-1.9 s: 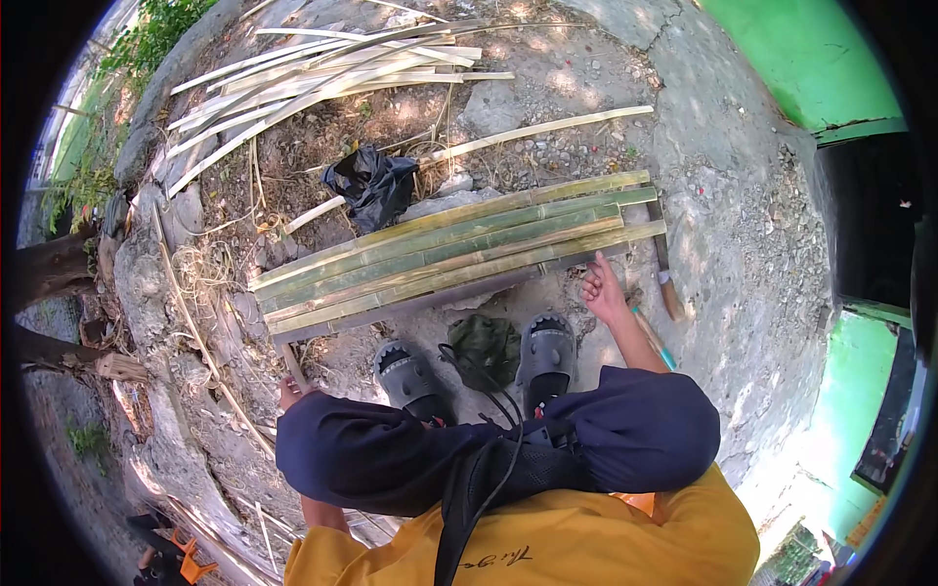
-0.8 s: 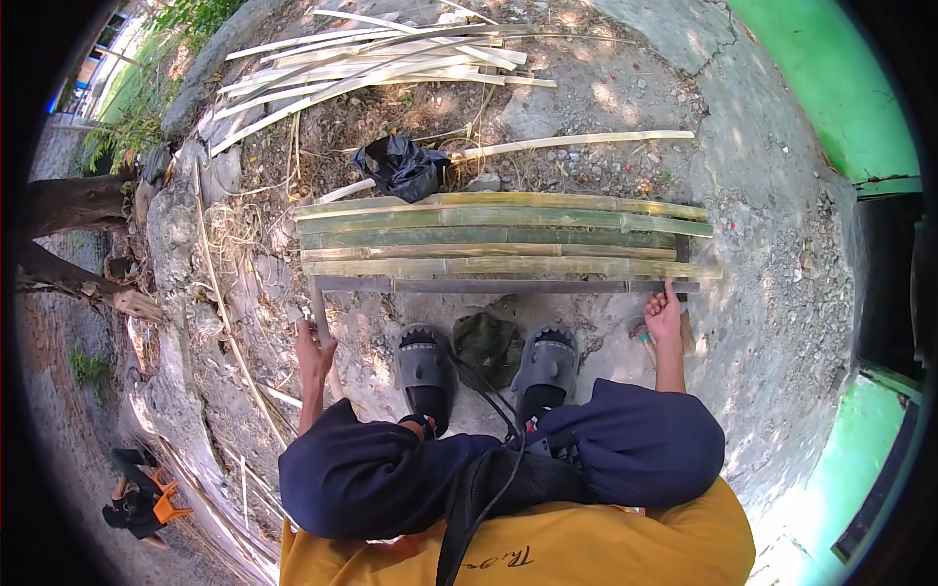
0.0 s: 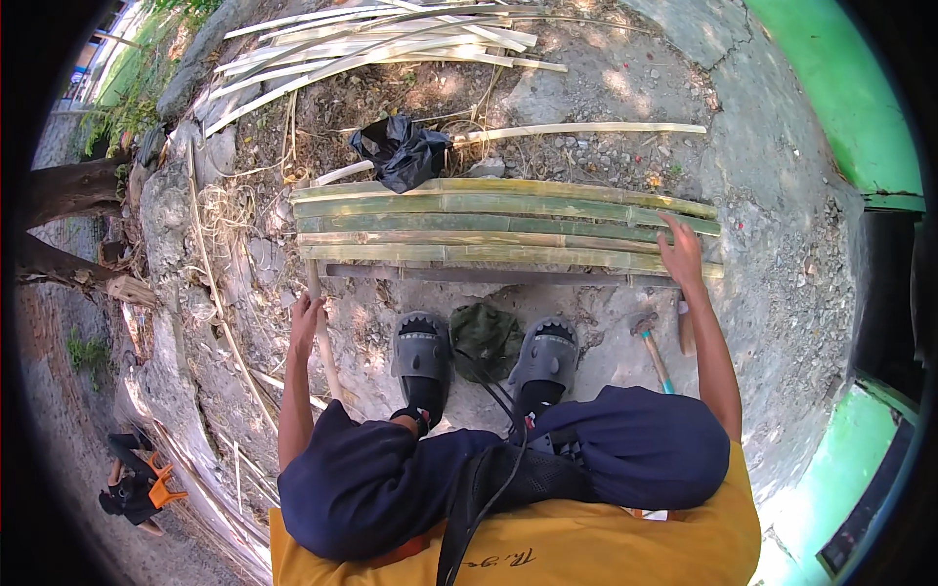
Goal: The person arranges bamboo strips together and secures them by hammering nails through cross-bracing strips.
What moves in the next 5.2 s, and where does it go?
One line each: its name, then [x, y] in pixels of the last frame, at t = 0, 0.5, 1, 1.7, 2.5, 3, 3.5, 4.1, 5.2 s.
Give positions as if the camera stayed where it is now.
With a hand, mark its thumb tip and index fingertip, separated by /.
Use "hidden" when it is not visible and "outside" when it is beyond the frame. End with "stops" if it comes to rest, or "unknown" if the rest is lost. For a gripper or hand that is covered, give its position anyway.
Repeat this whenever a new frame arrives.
green bamboo slat panel on a pole: [501, 224] [507, 228] [512, 229] [507, 227] [487, 222] [502, 221] [566, 219] [566, 227] [572, 232]
dark bamboo strip: [501, 275] [501, 275] [501, 275] [501, 275] [501, 275] [501, 275] [501, 275] [501, 275] [574, 334]
left hand: [321, 295]/[320, 297] [310, 293]/[315, 302] [313, 289]/[319, 298] [309, 286]/[313, 300] [282, 297]/[288, 307] [291, 290]/[298, 302] [382, 263]/[385, 279] [383, 271]/[386, 286] [381, 271]/[382, 289]
right hand: [659, 227]/[664, 209] [613, 239]/[629, 184] [627, 237]/[635, 218] [617, 245]/[619, 274] [589, 224]/[595, 257] [624, 230]/[625, 263] [692, 258]/[692, 286] [618, 307]/[626, 281] [671, 372]/[673, 368]

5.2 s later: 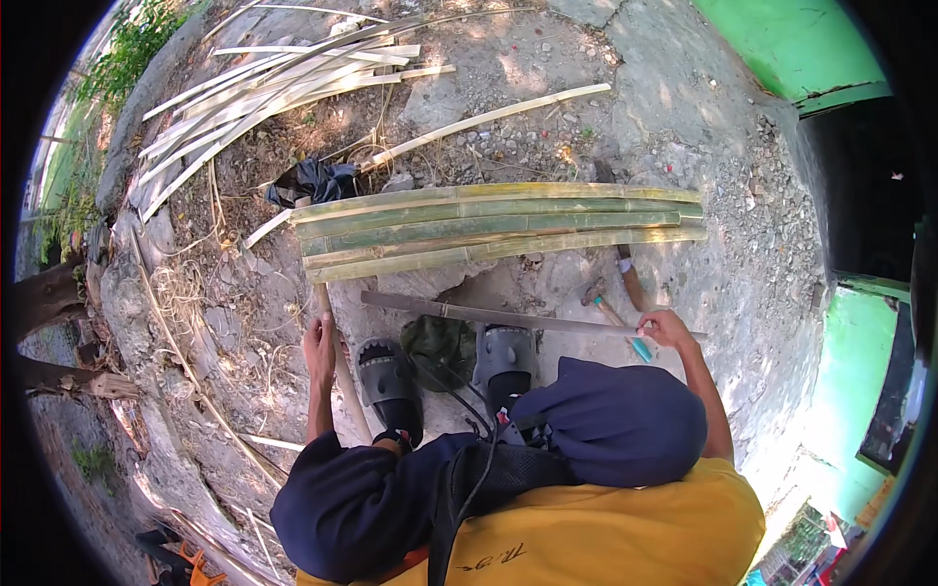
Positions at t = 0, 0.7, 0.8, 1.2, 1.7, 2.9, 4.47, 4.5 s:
green bamboo slat panel on a pole: [501, 223] [515, 223] [510, 228] [525, 228] [521, 230] [542, 207] [552, 212] [552, 212]
dark bamboo strip: [528, 321] [602, 347] [602, 347] [602, 347] [602, 347] [602, 347] [543, 333] [541, 333]
left hand: [329, 308]/[335, 324] [344, 305]/[346, 316] [348, 307]/[349, 318] [367, 307]/[368, 312] [365, 314]/[354, 318] [408, 327]/[386, 309] [446, 288]/[439, 260] [444, 285]/[440, 262]
right hand: [642, 332]/[643, 327] [701, 352]/[703, 345] [672, 328]/[676, 321] [601, 298]/[600, 298] [588, 239]/[581, 243] [572, 196]/[556, 193] [535, 326]/[540, 324] [530, 326]/[536, 324]

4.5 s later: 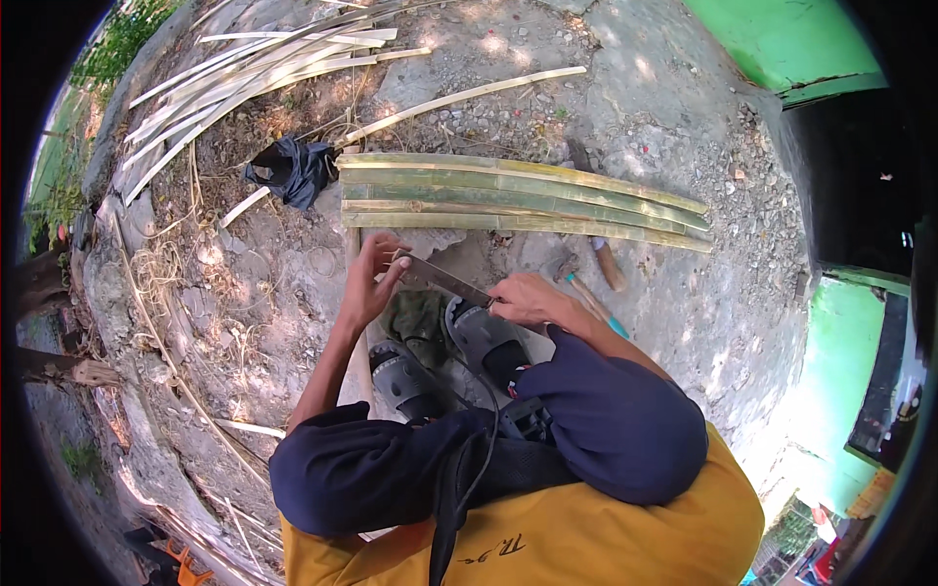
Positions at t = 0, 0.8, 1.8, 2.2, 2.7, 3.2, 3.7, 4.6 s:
dark bamboo strip: [510, 311] [506, 322] [500, 316] [492, 308] [453, 299] [515, 246] [510, 243] [502, 241]
machete with wooden handle: [598, 239] [614, 241] [645, 330] [635, 317] stops
left hand: [407, 259]/[404, 237] [362, 254]/[362, 252] [339, 256]/[343, 255] [340, 247]/[345, 244] [270, 247]/[276, 245] [355, 235]/[349, 229] stops
right hand: [497, 302]/[504, 300] [623, 271]/[633, 259] [660, 333]/[668, 324] [560, 330]/[564, 305] [547, 323]/[552, 315] [607, 262]/[607, 244] [593, 253]/[599, 237] [579, 250]/[585, 234]

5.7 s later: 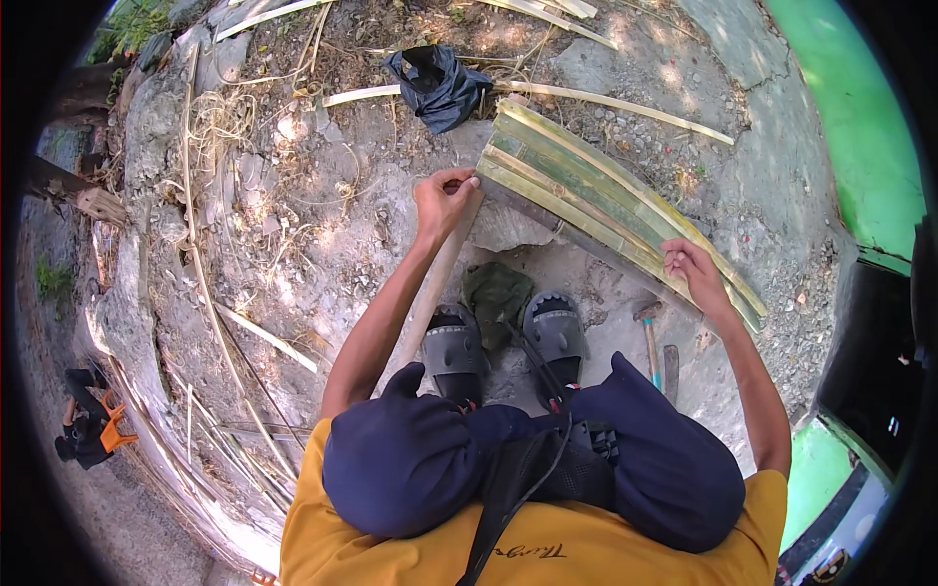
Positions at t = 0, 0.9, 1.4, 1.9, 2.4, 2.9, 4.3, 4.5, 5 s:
right hand: [677, 251]/[664, 245] [494, 172]/[499, 165] [494, 171]/[498, 167] [489, 179]/[493, 176] [495, 175]/[492, 170] stops

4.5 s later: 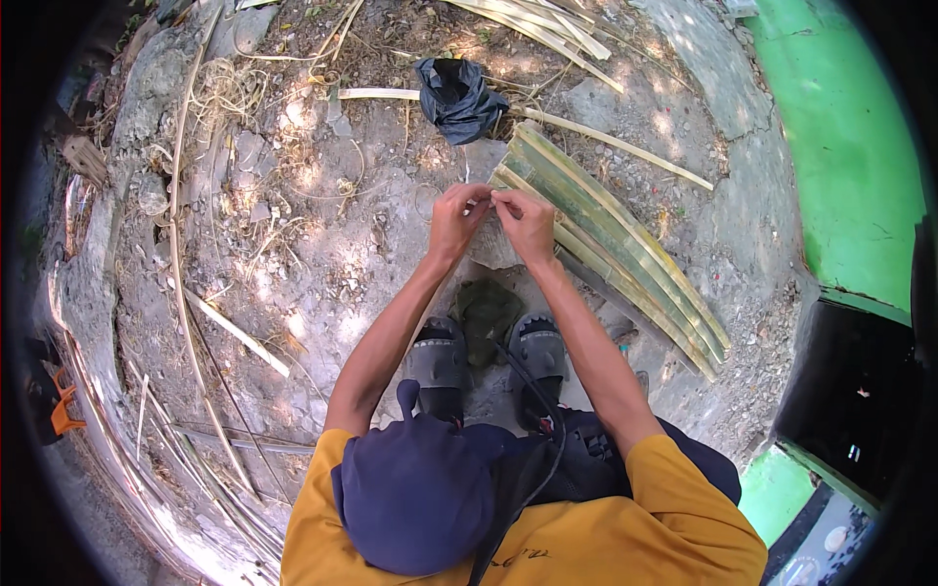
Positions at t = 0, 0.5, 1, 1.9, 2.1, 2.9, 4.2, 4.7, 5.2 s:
hammer with teal grip: [623, 346] [623, 346] [623, 346] [657, 292] [595, 221] [522, 232] [519, 232] [534, 232] [537, 233]
right hand: [497, 196]/[496, 189] [503, 199]/[500, 186] [693, 303]/[687, 293] [662, 314]/[658, 295] [594, 246]/[591, 229] [525, 248]/[523, 231] [525, 248]/[522, 236] [529, 250]/[527, 241] [527, 252]/[527, 244]

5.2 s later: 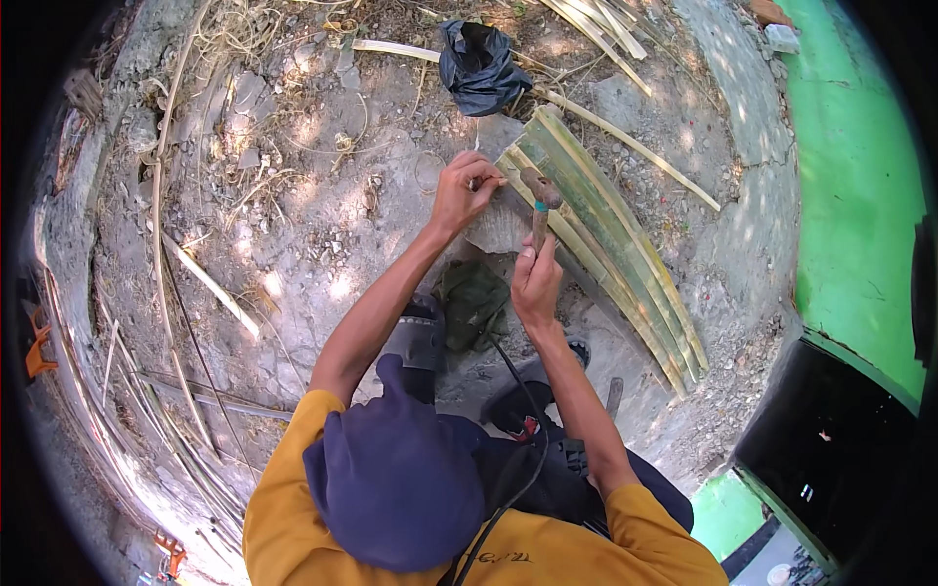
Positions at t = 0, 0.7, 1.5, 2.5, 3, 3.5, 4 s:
hammer with teal grip: [539, 226] [548, 216] [572, 253] [507, 316] stops
right hand: [524, 243]/[525, 234] [520, 233]/[540, 225] [548, 256]/[566, 258] [565, 279]/[554, 278] [593, 285]/[584, 284] stops

